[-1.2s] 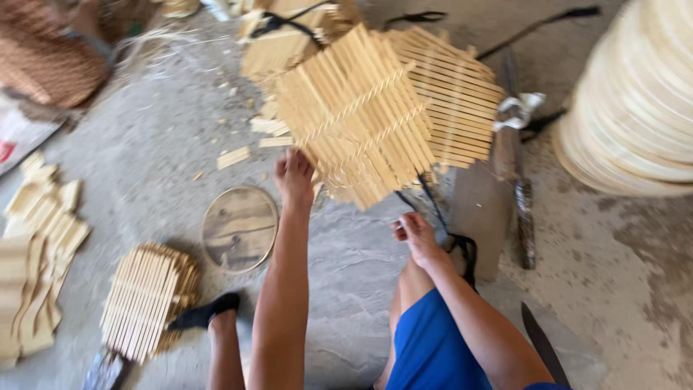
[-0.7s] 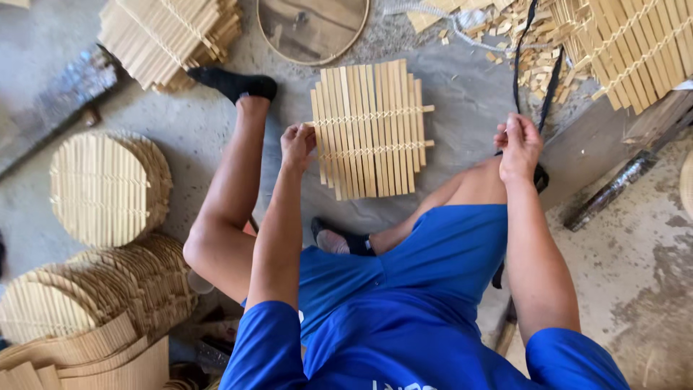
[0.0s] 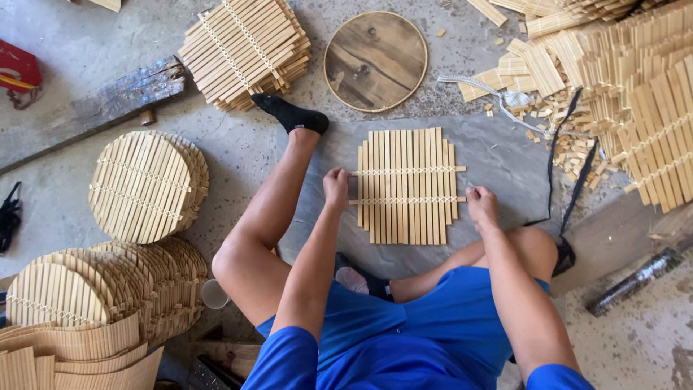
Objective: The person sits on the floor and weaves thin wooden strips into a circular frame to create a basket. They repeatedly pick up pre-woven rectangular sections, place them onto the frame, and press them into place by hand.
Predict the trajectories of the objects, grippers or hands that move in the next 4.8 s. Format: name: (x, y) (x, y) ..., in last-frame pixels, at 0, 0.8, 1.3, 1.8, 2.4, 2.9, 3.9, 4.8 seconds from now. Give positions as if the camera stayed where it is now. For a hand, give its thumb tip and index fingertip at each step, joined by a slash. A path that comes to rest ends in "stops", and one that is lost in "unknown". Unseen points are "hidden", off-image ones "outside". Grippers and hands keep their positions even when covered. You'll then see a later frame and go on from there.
woven bamboo slat panel: (407, 185) (417, 241) stops
round wooden disc with bamboo rim: (376, 62) (341, 79) (360, 162) (404, 182) (414, 181) (416, 180) (419, 181) (413, 185)
left hand: (345, 165)/(345, 165) (326, 111)/(328, 114) (310, 182)/(314, 184) (354, 203)/(356, 206) (364, 205)/(362, 209) (360, 202)/(358, 201) (362, 203)/(360, 202) (353, 202)/(354, 203)
right hand: (467, 186)/(468, 188) (445, 193)/(444, 202) (442, 186)/(439, 193) (464, 191)/(461, 196) (473, 193)/(472, 195) (480, 183)/(475, 186) (487, 186)/(482, 189) (485, 189)/(479, 192)

